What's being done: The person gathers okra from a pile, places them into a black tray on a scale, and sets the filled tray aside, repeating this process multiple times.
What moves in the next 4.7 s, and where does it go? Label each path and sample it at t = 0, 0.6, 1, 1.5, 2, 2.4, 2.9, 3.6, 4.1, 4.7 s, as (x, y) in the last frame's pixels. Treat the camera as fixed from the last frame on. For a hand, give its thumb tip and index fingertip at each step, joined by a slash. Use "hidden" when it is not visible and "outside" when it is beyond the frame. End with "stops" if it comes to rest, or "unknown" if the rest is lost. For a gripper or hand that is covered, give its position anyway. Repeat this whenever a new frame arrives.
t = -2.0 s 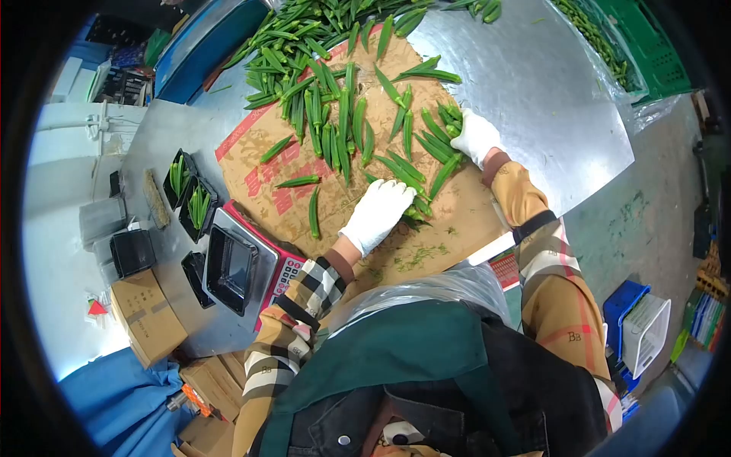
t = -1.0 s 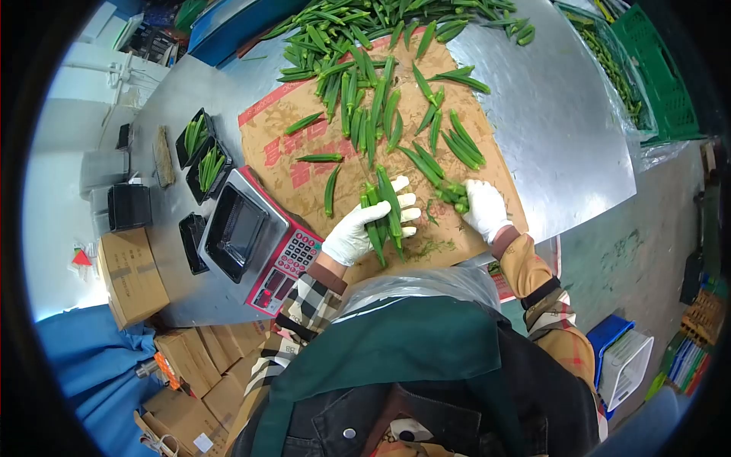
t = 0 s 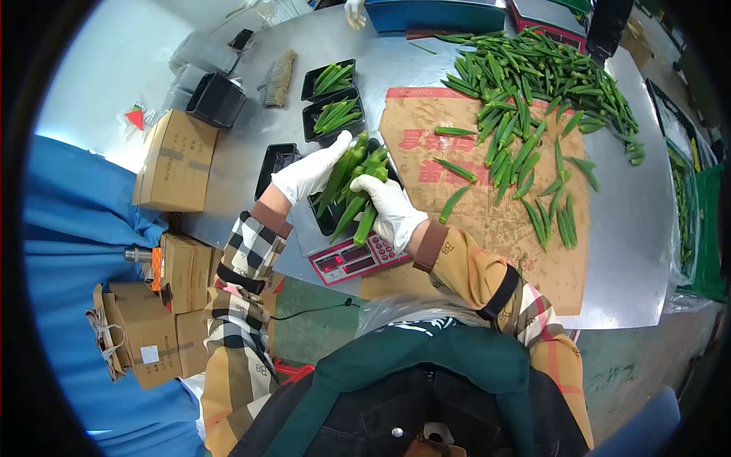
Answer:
black plastic tray: (354, 192) (354, 192) (354, 192) (354, 192) (354, 192) (354, 192) (340, 113) (335, 95) (342, 60) (342, 60)
bunch of green okra: (352, 183) (350, 186) (346, 182) (350, 186) (350, 186) (350, 186) (338, 113) (335, 94) (343, 59) (343, 59)
handful of green okra: (363, 208) (503, 287) (489, 263) (475, 259) (424, 244) (456, 250) (467, 252) (474, 252) (492, 268) (493, 275)
left hand: (348, 133)/(367, 149) (265, 192)/(274, 189) (371, 205)/(363, 186) (299, 201)/(295, 192) (397, 234)/(400, 218) (313, 208)/(287, 192) (310, 131)/(307, 133) (325, 95)/(331, 97) (290, 138)/(281, 137) (279, 196)/(271, 192)
right hand: (353, 183)/(352, 179) (516, 258)/(508, 252) (500, 230)/(492, 223) (490, 231)/(478, 226) (444, 222)/(428, 215) (475, 230)/(461, 225) (487, 231)/(472, 228) (490, 228)/(478, 228) (494, 241)/(494, 230) (494, 254)/(488, 247)

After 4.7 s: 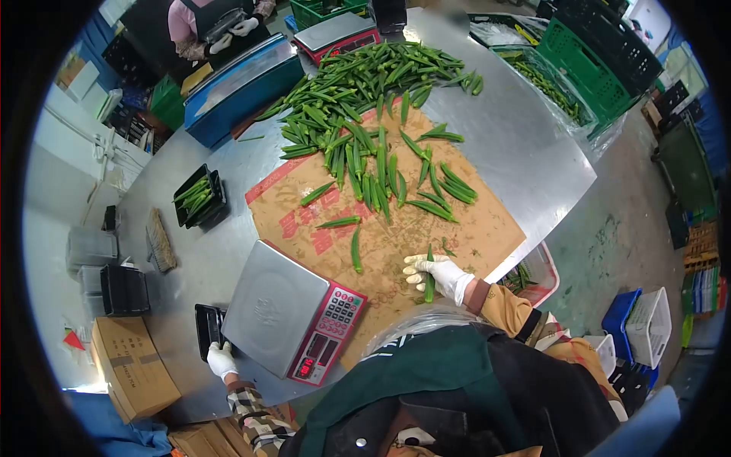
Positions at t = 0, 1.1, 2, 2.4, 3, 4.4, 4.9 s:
black plastic tray: (210, 329) (264, 307) (258, 311) stops
bunch of green okra: hidden hidden (378, 153) (361, 155) (349, 187) (340, 213) (355, 226)
handful of green okra: hidden hidden (415, 137) (420, 143) (425, 130) (453, 167) (452, 181)
left hand: (227, 344)/(218, 345) (288, 314)/(266, 288) (387, 154)/(375, 150) (359, 146)/(361, 143) (362, 189)/(350, 188) (335, 227)/(331, 215) (361, 242)/(350, 232)
right hand: (416, 263)/(407, 261) (454, 209)/(456, 200) (415, 147)/(417, 136) (417, 145)/(418, 134) (433, 130)/(429, 122) (458, 172)/(459, 163) (456, 196)/(457, 171)

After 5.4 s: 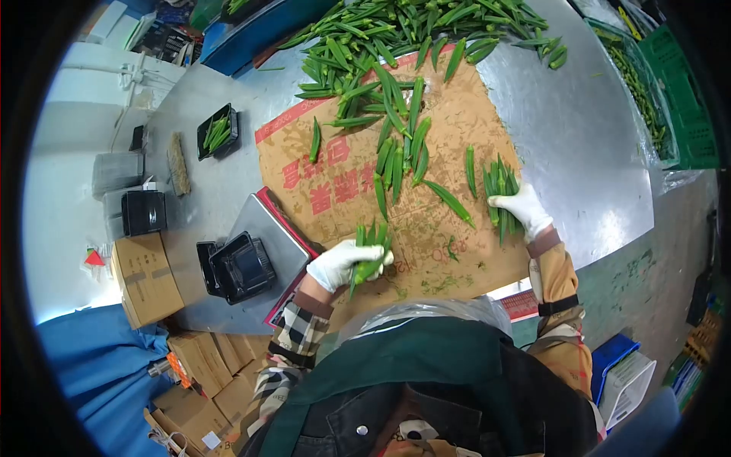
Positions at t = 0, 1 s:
bunch of green okra: (369, 251) (392, 253)
handful of green okra: (500, 197) (420, 256)
left hand: (379, 254)/(388, 250) (361, 227)/(404, 225)
right hand: (491, 200)/(495, 183) (424, 238)/(411, 230)

